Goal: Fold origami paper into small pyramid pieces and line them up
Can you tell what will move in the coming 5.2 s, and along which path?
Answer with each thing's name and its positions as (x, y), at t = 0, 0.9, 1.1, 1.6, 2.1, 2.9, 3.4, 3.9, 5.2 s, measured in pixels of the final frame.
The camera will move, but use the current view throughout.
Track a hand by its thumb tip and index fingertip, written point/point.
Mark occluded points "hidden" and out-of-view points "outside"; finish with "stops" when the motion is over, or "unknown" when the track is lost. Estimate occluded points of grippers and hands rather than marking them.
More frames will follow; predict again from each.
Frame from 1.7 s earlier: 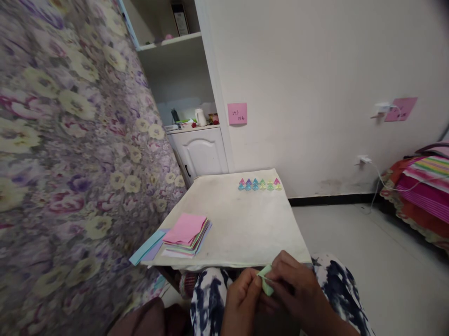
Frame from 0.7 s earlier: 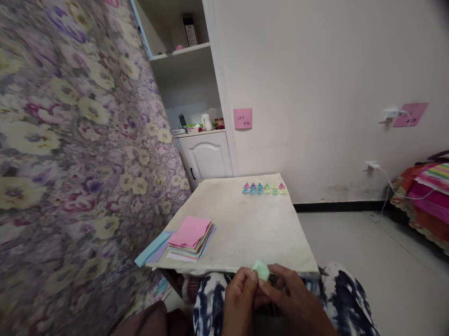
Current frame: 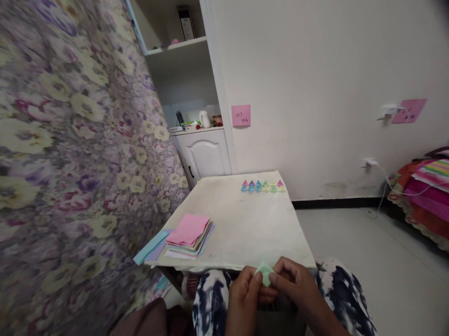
light green folded origami paper: (265, 273) (269, 280) (270, 279) (272, 285) (272, 285) (263, 274) (266, 278) (263, 275) (270, 271)
left hand: (263, 271)/(269, 280) (271, 278)/(271, 286) (271, 280)/(272, 286) (274, 284)/(270, 289) (274, 286)/(270, 280) (267, 277)/(260, 283) (271, 282)/(270, 283) (265, 278)/(266, 278) (264, 268)/(264, 272)
right hand: (269, 273)/(278, 284) (268, 270)/(275, 275) (269, 269)/(274, 275) (272, 276)/(277, 282) (271, 275)/(270, 287) (268, 277)/(270, 285) (269, 282)/(273, 287) (273, 272)/(271, 278) (276, 276)/(274, 272)

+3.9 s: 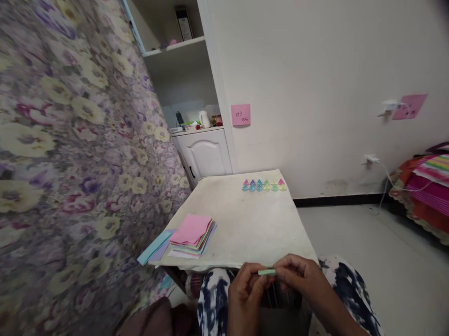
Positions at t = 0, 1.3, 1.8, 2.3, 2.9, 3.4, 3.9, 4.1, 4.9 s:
light green folded origami paper: (267, 273) (274, 268) (283, 274) (280, 271) (279, 270) (281, 270) (285, 274) (287, 279) (278, 273)
left hand: (269, 276)/(270, 275) (267, 265)/(267, 269) (278, 268)/(275, 272) (281, 268)/(280, 271) (280, 271)/(281, 276) (280, 274)/(282, 279) (284, 283)/(286, 268) (288, 294)/(290, 268) (280, 281)/(280, 275)
right hand: (276, 270)/(275, 275) (280, 274)/(277, 269) (284, 267)/(280, 272) (285, 269)/(286, 270) (286, 272)/(292, 273) (286, 270)/(291, 284) (288, 269)/(296, 287) (289, 267)/(296, 288) (285, 265)/(293, 294)

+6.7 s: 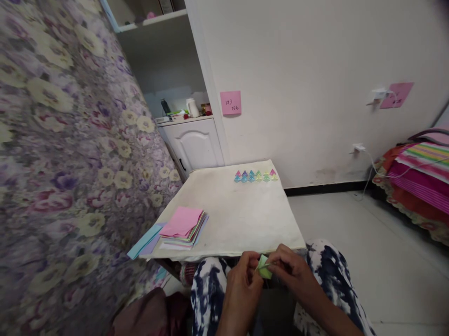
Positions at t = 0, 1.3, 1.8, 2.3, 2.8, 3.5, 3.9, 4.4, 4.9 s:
light green folded origami paper: (264, 268) (261, 269) (259, 264) (261, 262) (258, 252) (253, 215) (251, 217) stops
left hand: (261, 270)/(263, 262) (260, 267)/(261, 269) (256, 263)/(258, 270) (260, 259)/(262, 267) (258, 253)/(257, 247) (248, 211)/(252, 215) (248, 218)/(251, 218) stops
right hand: (270, 265)/(268, 271) (266, 261)/(268, 265) (266, 277)/(261, 268) (270, 268)/(266, 265) (266, 253)/(265, 254) (255, 214)/(253, 216) (255, 216)/(254, 219) stops

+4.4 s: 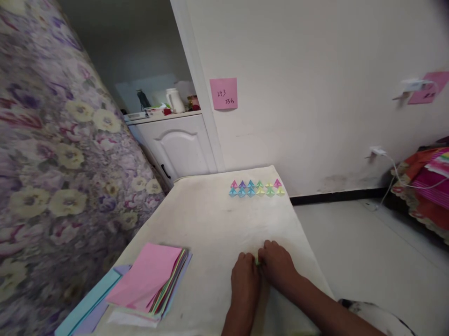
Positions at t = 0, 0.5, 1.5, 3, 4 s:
right hand: (264, 259)/(263, 263) (261, 257)/(260, 262) (265, 260)/(262, 263) (265, 252)/(261, 253) (262, 256)/(261, 260)

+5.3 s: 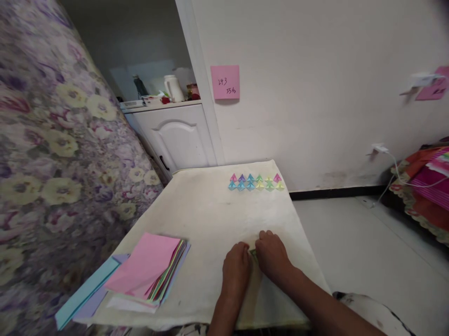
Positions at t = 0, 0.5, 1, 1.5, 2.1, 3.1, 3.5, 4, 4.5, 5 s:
light green folded origami paper: (253, 252) (248, 261) (248, 260) (244, 260) (252, 260) (258, 259) (260, 257) (257, 254) (256, 254) (256, 259)
left hand: (245, 248)/(251, 251) (239, 241)/(254, 236) (235, 241)/(249, 234) (233, 241)/(246, 236) (227, 245)/(233, 244) (254, 259)/(258, 251) (257, 258)/(264, 258) (256, 259)/(261, 259) (255, 260)/(259, 261) (247, 252)/(249, 255)
right hand: (261, 247)/(260, 252) (252, 257)/(251, 264) (259, 248)/(256, 252) (253, 261)/(250, 263) (257, 254)/(257, 260) (272, 234)/(267, 233) (271, 236)/(267, 235) (262, 249)/(261, 252) (261, 251)/(260, 253) (269, 242)/(266, 246)

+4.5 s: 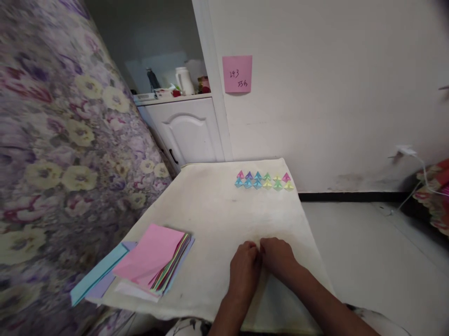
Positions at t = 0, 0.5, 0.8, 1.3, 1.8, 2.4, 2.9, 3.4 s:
light green folded origami paper: (260, 254) (260, 259) (260, 259) (256, 260) (255, 261) (264, 261) (253, 254) (246, 238)
left hand: (259, 260)/(263, 261) (251, 250)/(253, 254) (250, 248)/(252, 254) (249, 262)/(258, 259) (250, 259)/(256, 262) (255, 260)/(262, 261) (245, 252)/(249, 255) (238, 235)/(240, 243)
right hand: (265, 251)/(264, 253) (274, 242)/(271, 246) (273, 246)/(269, 249) (263, 257)/(259, 257) (261, 253)/(258, 258) (272, 242)/(268, 242) (271, 244)/(268, 244) (273, 246)/(269, 247)

